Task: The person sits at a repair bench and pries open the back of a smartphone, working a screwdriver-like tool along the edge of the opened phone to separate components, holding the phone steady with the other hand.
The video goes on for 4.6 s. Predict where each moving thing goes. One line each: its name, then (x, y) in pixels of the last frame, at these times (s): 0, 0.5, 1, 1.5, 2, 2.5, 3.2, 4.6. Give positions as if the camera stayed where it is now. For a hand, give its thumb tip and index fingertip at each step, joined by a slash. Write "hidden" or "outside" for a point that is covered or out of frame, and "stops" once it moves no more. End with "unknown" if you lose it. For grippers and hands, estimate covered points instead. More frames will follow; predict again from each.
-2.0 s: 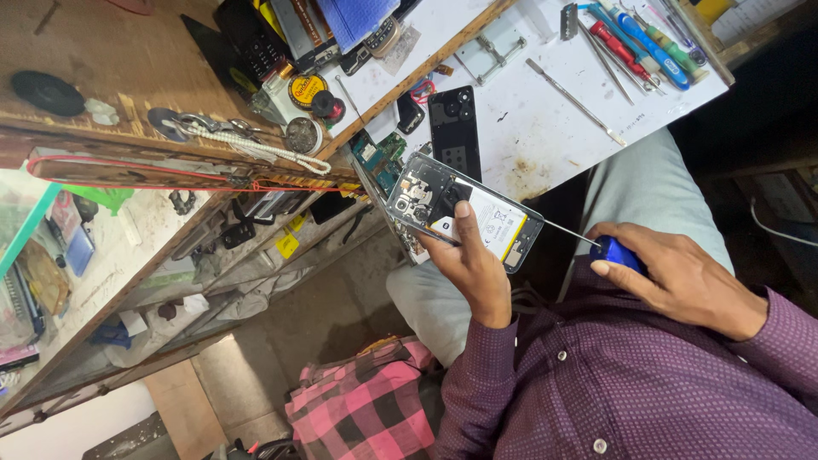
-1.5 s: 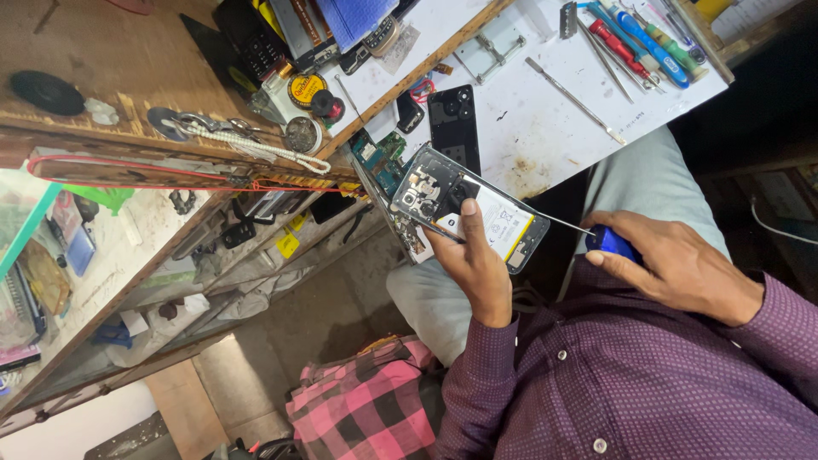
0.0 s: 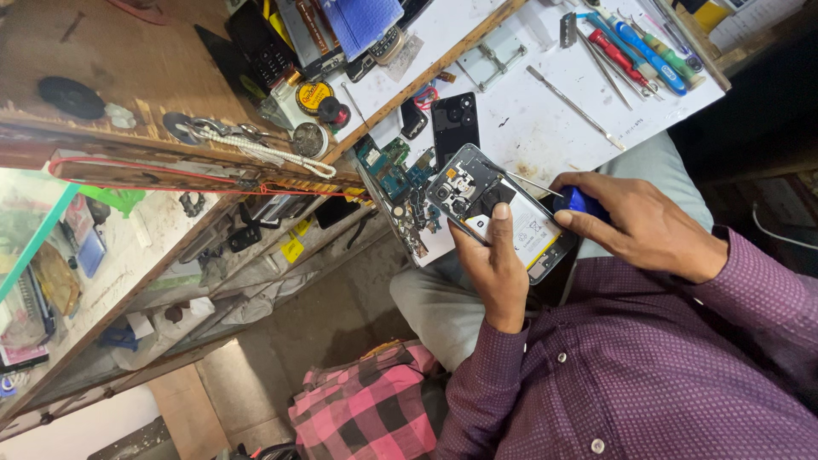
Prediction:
opened smartphone with exposed battery: (501, 213) (501, 213) (512, 216) (520, 215) (529, 215) (537, 218) (536, 220) (531, 226)
screwdriver with thick dark blue handle: (576, 203) (582, 209) (576, 189) (585, 182) (594, 181) (606, 180) (608, 182) (631, 157)
left hand: (499, 211)/(469, 189) (499, 211)/(472, 190) (513, 213)/(489, 192) (521, 211)/(500, 191) (532, 211)/(516, 192) (542, 214)/(525, 195) (540, 216)/(525, 198) (534, 217)/(519, 202)
right hand: (561, 218)/(556, 185) (568, 225)/(561, 193) (561, 206)/(557, 172) (569, 202)/(564, 165) (579, 203)/(579, 164) (582, 202)/(588, 158) (587, 206)/(589, 158) (614, 172)/(625, 134)

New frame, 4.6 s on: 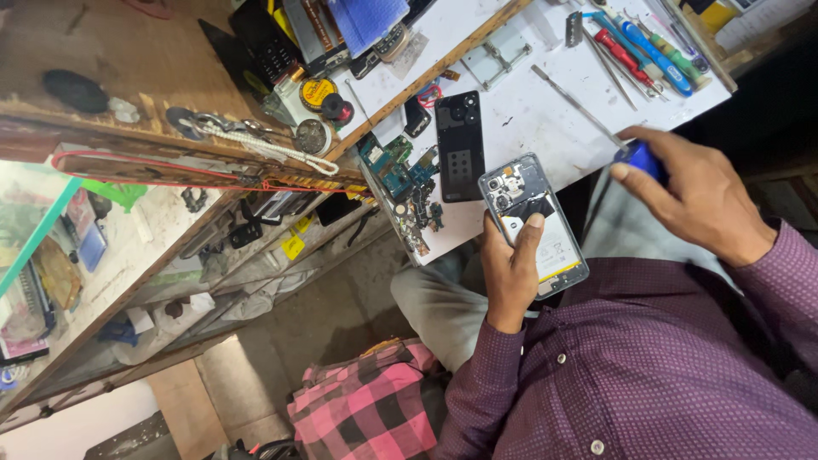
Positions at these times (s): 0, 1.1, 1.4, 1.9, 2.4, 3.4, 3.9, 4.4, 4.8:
opened smartphone with exposed battery: (533, 226) (539, 227) (537, 227) (530, 227) (511, 239) (516, 235) (515, 234) (513, 228) (517, 235)
screwdriver with thick dark blue handle: (635, 158) (616, 193) (610, 191) (619, 178) (580, 138) (554, 91) stops
metal tweezers: (610, 70) (610, 70) (610, 70) (610, 70) (610, 70) (611, 56) (623, 52) (600, 158) (577, 195)
left hand: (537, 217)/(522, 202) (540, 219)/(526, 202) (540, 218)/(525, 201) (531, 219)/(517, 203) (510, 230)/(497, 212) (519, 227)/(506, 213) (517, 227)/(504, 213) (517, 220)/(477, 187) (513, 221)/(480, 188)
right hand: (618, 173)/(629, 135) (598, 211)/(600, 170) (596, 213)/(599, 167) (598, 194)/(606, 146) (561, 154)/(586, 119) (618, 61)/(631, 46) (624, 46)/(636, 34) (601, 160)/(619, 145) (571, 198)/(568, 186)

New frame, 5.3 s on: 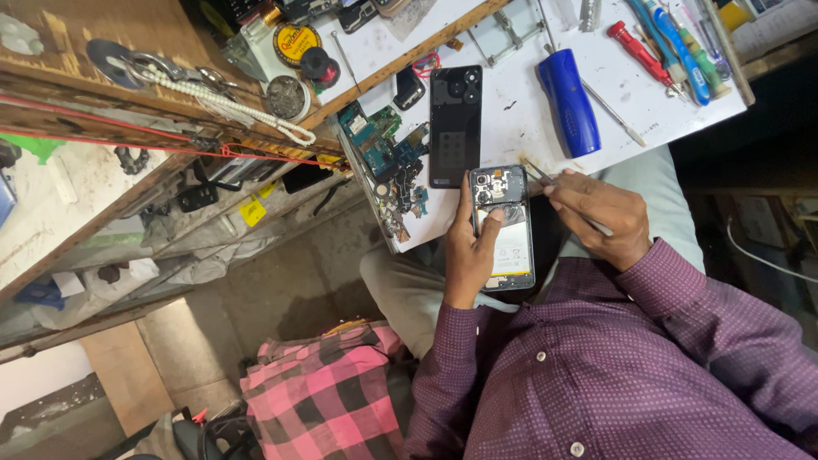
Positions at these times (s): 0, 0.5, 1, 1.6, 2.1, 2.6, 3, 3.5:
metal tweezers: (570, 199) (570, 201) (570, 202) (560, 193) (579, 196) (575, 195) (562, 191) (551, 180)
right hand: (557, 199)/(552, 188) (560, 202)/(556, 191) (567, 203)/(553, 191) (556, 197)/(543, 184) (569, 194)/(559, 182) (568, 198)/(553, 185) (550, 193)/(539, 182) (542, 186)/(531, 173)

